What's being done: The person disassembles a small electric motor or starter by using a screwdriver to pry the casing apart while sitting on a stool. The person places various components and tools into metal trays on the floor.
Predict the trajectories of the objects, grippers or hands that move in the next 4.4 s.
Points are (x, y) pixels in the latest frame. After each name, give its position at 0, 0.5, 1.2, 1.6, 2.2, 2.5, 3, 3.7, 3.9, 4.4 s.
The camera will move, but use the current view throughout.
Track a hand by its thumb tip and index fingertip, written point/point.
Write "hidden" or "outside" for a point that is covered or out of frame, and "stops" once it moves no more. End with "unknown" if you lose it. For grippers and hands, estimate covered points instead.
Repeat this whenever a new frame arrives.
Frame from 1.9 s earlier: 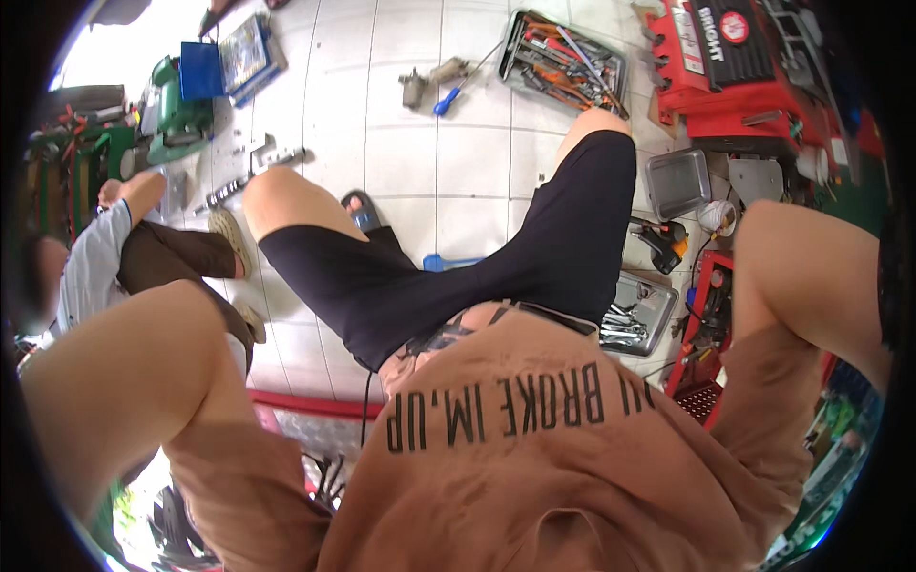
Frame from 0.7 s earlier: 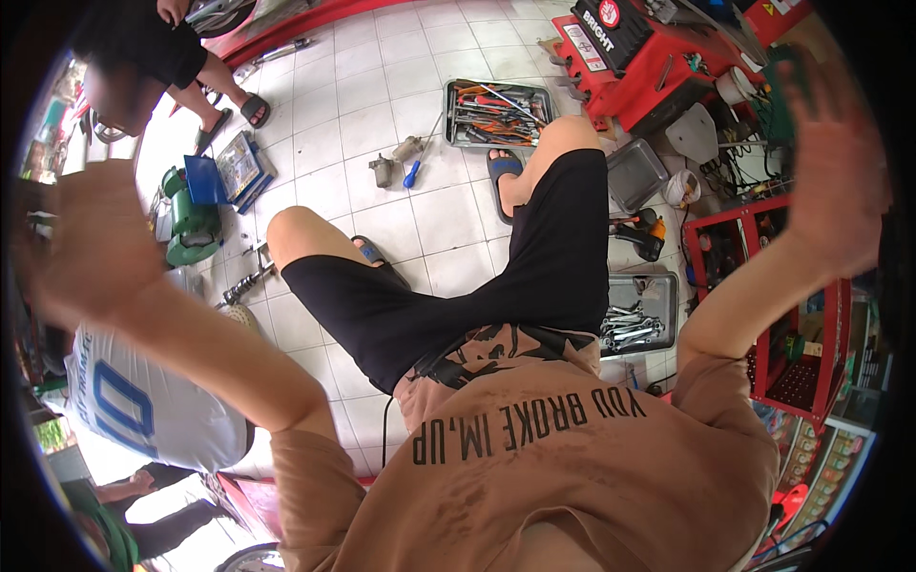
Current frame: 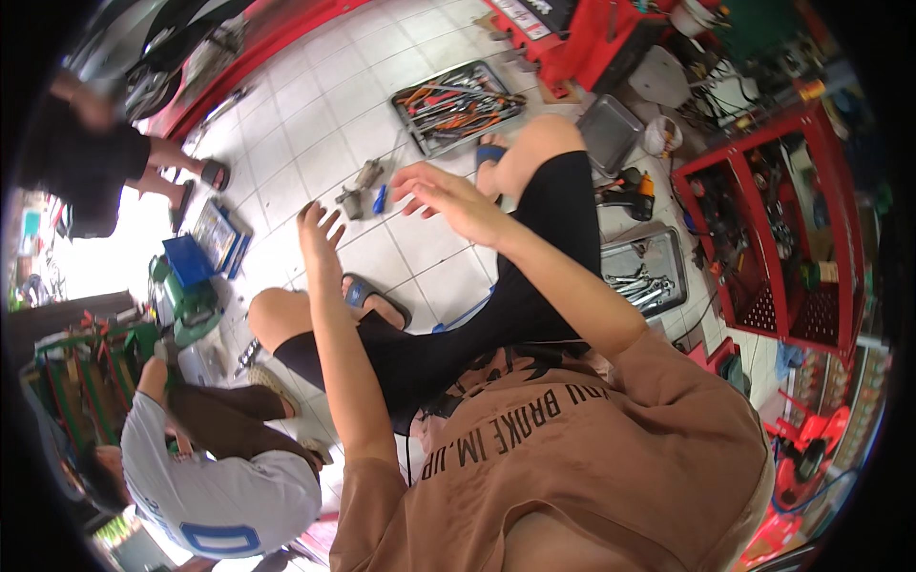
blue-handled long screwdriver: (384, 182) (384, 182) (395, 179) (456, 155) (427, 125) (434, 134) (409, 127) (367, 142) (393, 153) (406, 158)
grey metal starter motor: (351, 203) (351, 203) (351, 203) (351, 203) (351, 203) (351, 204) (365, 221) (276, 227) (288, 216) (306, 207)
left hand: (313, 205)/(314, 202) (395, 214)/(392, 220) (395, 215)/(386, 211) (488, 175)/(488, 174) (383, 192)/(369, 195) (364, 204)/(342, 210) (370, 216)/(368, 216) (250, 217)/(273, 193) (262, 214)/(285, 191) (282, 189)/(307, 186)
right hand: (413, 188)/(396, 188) (379, 118)/(384, 116) (432, 149)/(434, 146) (448, 145)/(455, 137) (443, 122)/(449, 119) (454, 126)/(463, 125) (426, 123)/(433, 115) (378, 143)/(383, 157) (406, 151)/(409, 165) (415, 164)/(414, 162)

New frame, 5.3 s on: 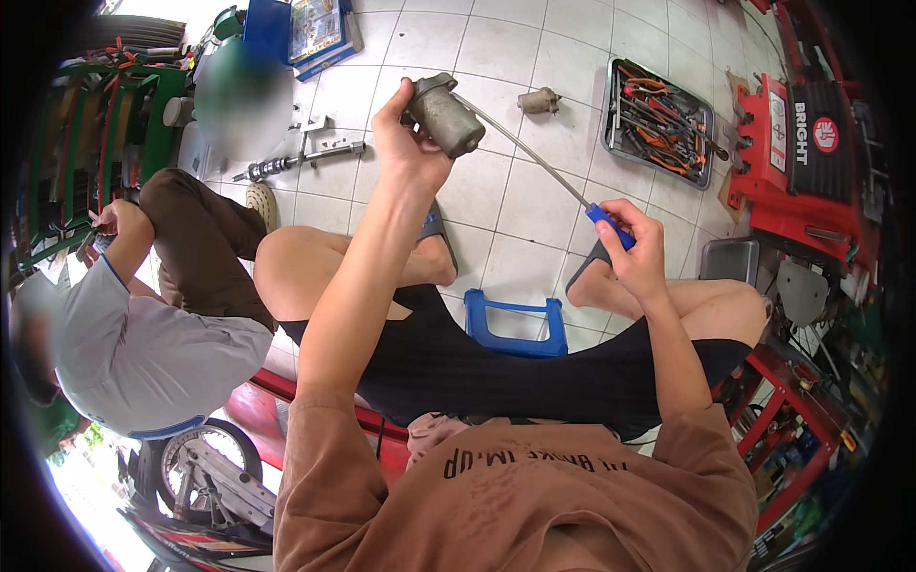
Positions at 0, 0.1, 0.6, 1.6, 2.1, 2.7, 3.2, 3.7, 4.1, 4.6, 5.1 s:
blue-handled long screwdriver: (561, 180) (561, 181) (561, 179) (552, 179) (551, 177) (558, 168) (568, 161) (575, 160) (571, 163) (573, 170) (582, 176)
right hand: (601, 224)/(600, 215) (600, 224)/(600, 216) (600, 225)/(596, 222) (592, 229)/(587, 224) (589, 231)/(595, 214) (617, 210)/(613, 203) (635, 208)/(642, 193) (651, 208)/(645, 184) (644, 211)/(637, 186) (643, 213)/(631, 195) (632, 218)/(634, 197)

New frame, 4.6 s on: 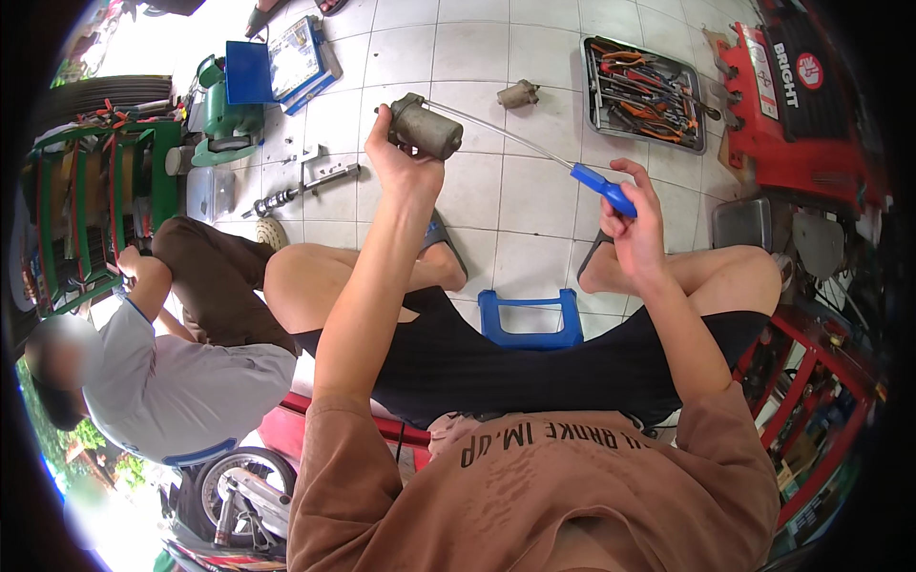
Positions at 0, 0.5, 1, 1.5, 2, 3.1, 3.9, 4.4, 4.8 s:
blue-handled long screwdriver: (550, 154) (558, 158) (541, 165) (729, 182) (740, 239) (803, 238) (475, 166) (504, 204) (501, 114)
grey metal starter motor: (424, 129) (421, 126) (365, 117) (376, 79) (393, 156) (404, 139) (324, 150) (337, 158) (389, 138)
small grey metal tray: (741, 226) (741, 226) (741, 226) (741, 226) (741, 226) (761, 223) (534, 177) (526, 166) (522, 169)
left hand: (380, 106)/(399, 110) (383, 96)/(404, 94) (363, 87)/(356, 90) (374, 49)/(367, 52) (393, 127)/(389, 125) (394, 102)/(403, 105) (305, 114)/(314, 116) (325, 123)/(332, 126) (384, 104)/(391, 108)
right hand: (627, 184)/(613, 169) (618, 192)/(617, 170) (569, 159)/(569, 160) (752, 170)/(742, 168) (739, 241)/(742, 238) (795, 231)/(801, 229) (475, 172)/(477, 167) (460, 187)/(467, 178) (493, 120)/(501, 115)

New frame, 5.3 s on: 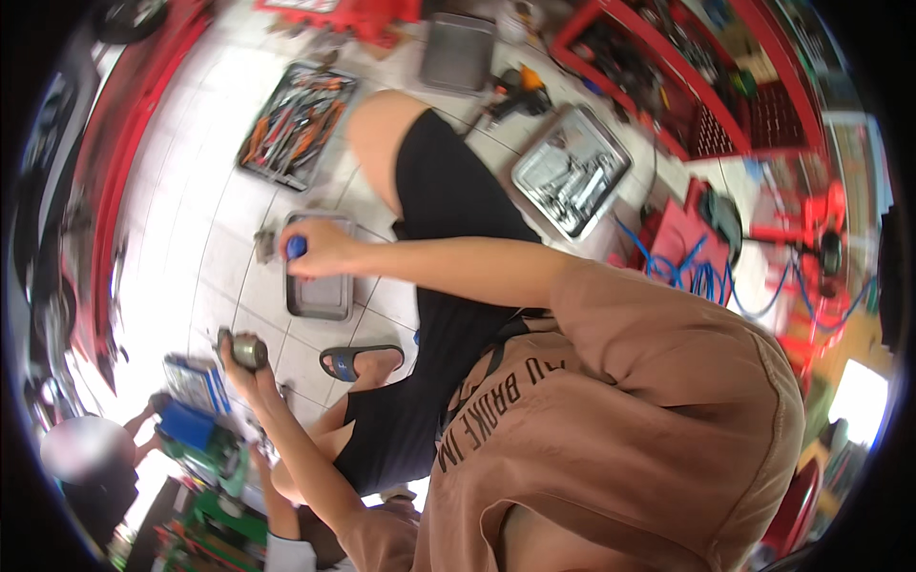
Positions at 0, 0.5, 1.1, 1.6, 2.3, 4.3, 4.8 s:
blue-handled long screwdriver: (295, 247) (272, 244) (306, 275) (314, 216) (361, 32) hidden (332, 205)
grey metal starter motor: (245, 350) (254, 361) (274, 346) (321, 351) (317, 309) (292, 282) hidden
small grey metal tray: (319, 272) (319, 272) (319, 272) (325, 267) (359, 86) (442, 82) (442, 82)
left hand: (225, 340)/(229, 336) (232, 346)/(236, 343) (248, 357)/(256, 340) (300, 345)/(307, 343) (308, 298)/(309, 301) (305, 275)/(285, 278) (305, 281)/(287, 286)
right hand: (292, 269)/(287, 264) (318, 279)/(328, 282) (347, 273)/(365, 265) (346, 222)/(351, 209) (402, 28)/(401, 20) (343, 220)/(342, 217) (477, 176)/(483, 169)

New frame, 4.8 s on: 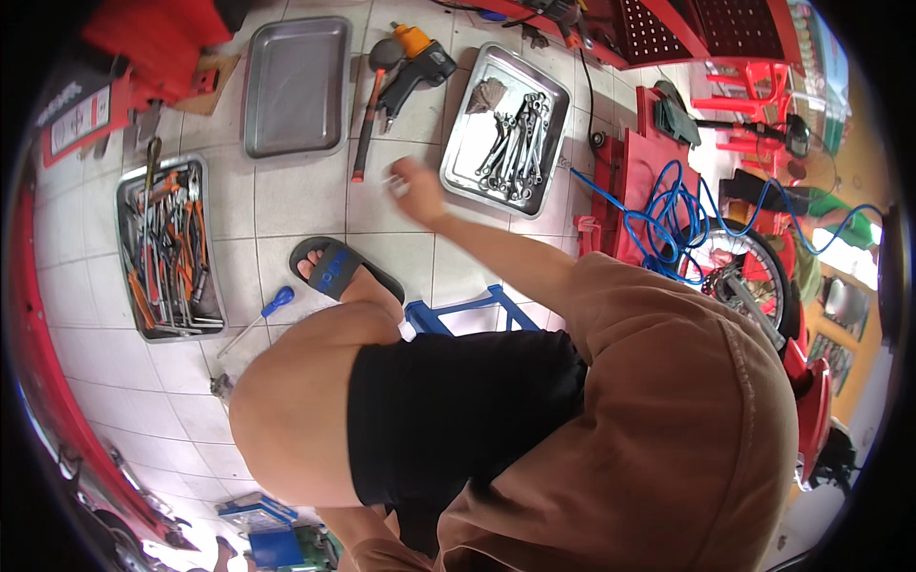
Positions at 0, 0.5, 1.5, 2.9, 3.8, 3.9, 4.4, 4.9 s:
bunch of steel wrenches: (517, 146) (517, 146) (508, 143) (513, 153) (506, 139) (506, 138) (513, 138) (687, 135)
left hand: (278, 388)/(265, 397) (233, 375)/(220, 365) (151, 486)/(107, 442) (325, 192)/(323, 185) (350, 203)/(349, 196) (348, 201)/(347, 193) (224, 189)/(214, 165) (264, 59)/(269, 31)
right hand: (390, 188)/(393, 175) (482, 144)/(529, 133) (489, 135)/(527, 136) (506, 144)/(508, 149) (497, 142)/(515, 140) (497, 141)/(514, 139) (491, 138)/(500, 132) (653, 139)/(649, 125)

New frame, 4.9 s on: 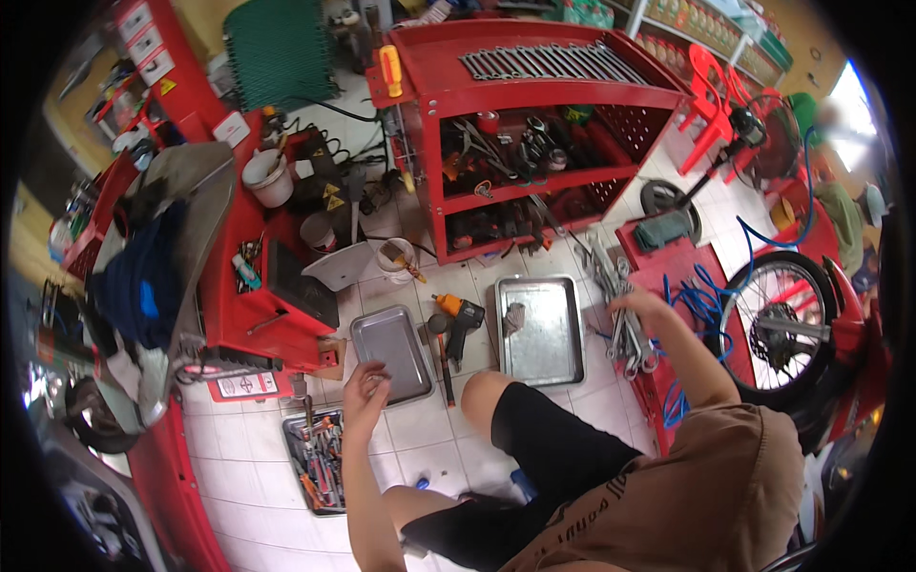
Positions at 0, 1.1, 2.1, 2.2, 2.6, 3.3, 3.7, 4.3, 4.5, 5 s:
bunch of steel wrenches: (618, 303) (460, 97) hidden hidden hidden hidden hidden hidden hidden hidden
large shiny steel tray: (538, 330) (538, 330) (538, 330) (538, 330) (538, 330) (534, 331) (531, 329) (476, 344) (454, 412) outside
dirty brown rag: (512, 317) (512, 317) (512, 317) (512, 317) (521, 318) (554, 308) (598, 338) (566, 313) (542, 353) (462, 541)
left hand: (388, 383)/(383, 366) outside outside (452, 527)/(458, 527) (468, 427)/(472, 431) (524, 381)/(521, 382) (503, 365)/(495, 366) (347, 504)/(353, 497) outside outside
right hand: (610, 311)/(608, 301) (438, 91)/(465, 88) (498, 118)/(501, 116) (536, 285)/(532, 282) (527, 329)/(522, 306) (548, 309)/(546, 303) (577, 324)/(573, 328) (542, 323)/(527, 320) (517, 371)/(497, 369) (438, 568)/(434, 561)

